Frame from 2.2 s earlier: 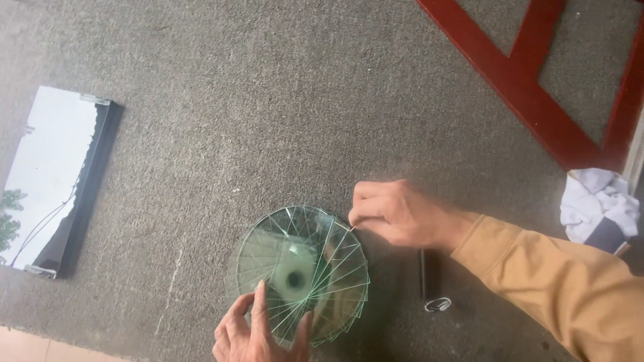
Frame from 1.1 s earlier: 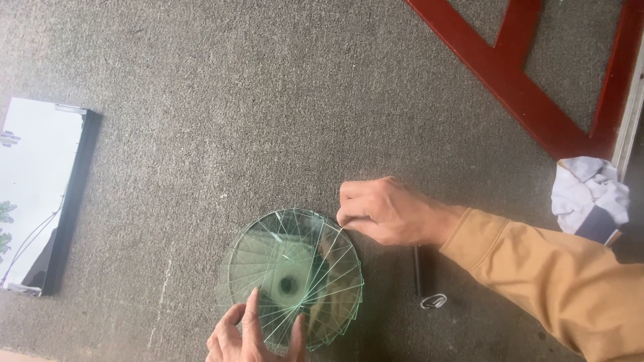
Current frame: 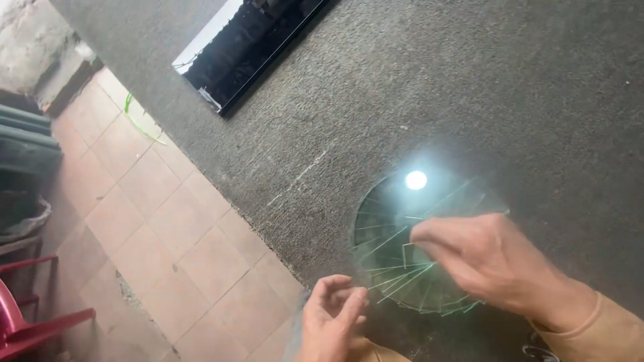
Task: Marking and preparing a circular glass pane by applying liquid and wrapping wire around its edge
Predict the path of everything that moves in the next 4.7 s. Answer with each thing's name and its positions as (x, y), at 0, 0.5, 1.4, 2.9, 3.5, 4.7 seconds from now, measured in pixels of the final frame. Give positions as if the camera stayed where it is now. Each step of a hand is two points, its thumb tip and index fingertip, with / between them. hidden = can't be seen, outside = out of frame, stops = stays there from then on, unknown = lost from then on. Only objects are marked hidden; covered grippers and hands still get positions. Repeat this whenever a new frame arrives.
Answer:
thin L-shaped bent wire: (404, 245) (353, 246) stops
left hand: (363, 292)/(350, 282) (372, 280)/(370, 280) (376, 284)/(375, 288) (346, 258)/(344, 248) (353, 259)/(352, 254) (353, 259)/(354, 256)
right hand: (419, 246)/(412, 251) (365, 246)/(371, 246) (363, 250)/(372, 246) (359, 248)/(368, 244) (360, 249)/(368, 245) (360, 244)/(368, 247)

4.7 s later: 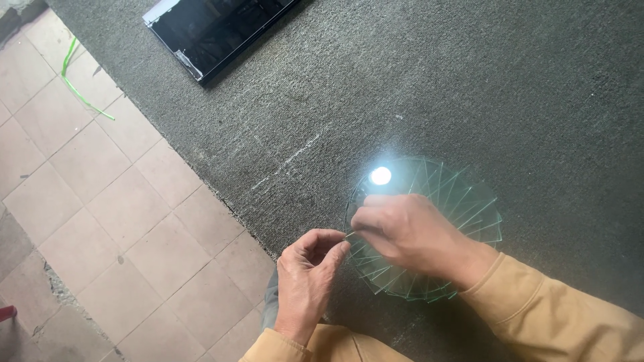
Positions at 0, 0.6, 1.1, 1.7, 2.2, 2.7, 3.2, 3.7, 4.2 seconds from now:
thin L-shaped bent wire: (348, 235) (346, 236) (347, 237) (505, 222) (508, 215) (500, 222) stops
left hand: (346, 245)/(346, 242) (346, 248)/(342, 238) (348, 249)/(345, 239) (389, 260)/(351, 213) (422, 265)/(379, 201) (416, 263)/(393, 210) (413, 263)/(393, 211) (415, 262)/(394, 211) (418, 260)/(395, 211)
right hand: (356, 229)/(364, 233) (353, 229)/(361, 231) (355, 229)/(363, 231) (529, 229)/(524, 239) (526, 223)/(520, 229) (517, 223)/(513, 226) (519, 219)/(515, 220) stops

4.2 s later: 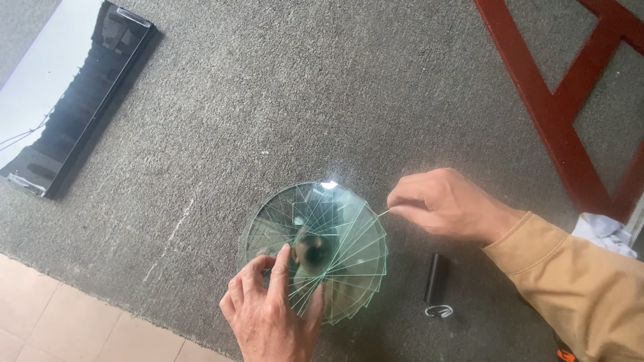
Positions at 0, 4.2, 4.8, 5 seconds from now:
thin L-shaped bent wire: (381, 214) (388, 219) (225, 308) (227, 306)
left hand: (326, 284)/(286, 249) (201, 277)/(214, 294) (262, 331)/(264, 317) (260, 326)/(267, 315)
right hand: (392, 211)/(394, 211) (399, 218)/(407, 225) (237, 300)/(249, 304) (238, 300)/(245, 302)

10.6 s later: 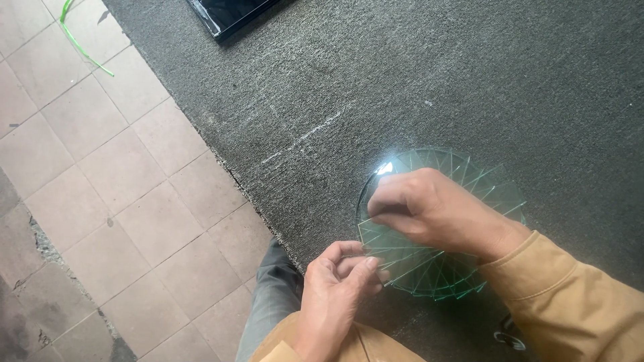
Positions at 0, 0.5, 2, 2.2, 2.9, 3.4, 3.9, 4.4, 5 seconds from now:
thin L-shaped bent wire: (360, 223) (360, 222) (538, 225) (533, 226) (530, 223) stops
left hand: (374, 257)/(367, 252) (375, 257)/(368, 251) (461, 253)/(445, 193) (451, 254)/(445, 196) (447, 250)/(448, 193) stops
right hand: (375, 219)/(380, 222) (375, 219)/(377, 222) (555, 227)/(557, 238) (549, 227)/(548, 236) stops

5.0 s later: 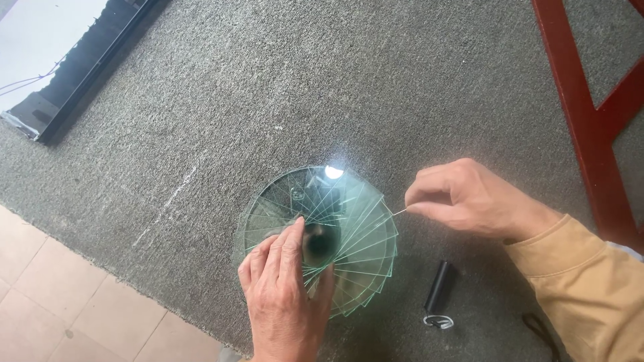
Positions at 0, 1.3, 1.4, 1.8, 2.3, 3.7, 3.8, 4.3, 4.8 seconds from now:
thin L-shaped bent wire: (395, 213) (397, 211) (396, 212) (397, 210) (394, 211) (226, 284) (226, 283) (223, 286) (221, 285)
left hand: (334, 263)/(299, 220) (327, 259)/(297, 220) (327, 255)/(297, 221) (329, 264)/(296, 221) (337, 269)/(272, 224) (267, 303)/(275, 303) stops
right hand: (409, 210)/(414, 216) (407, 206)/(414, 212) (407, 206)/(414, 213) (407, 204)/(415, 212) (402, 207)/(410, 214) (237, 279)/(243, 280) (237, 279)/(242, 277) (231, 277)/(245, 279) (231, 276)/(242, 279)

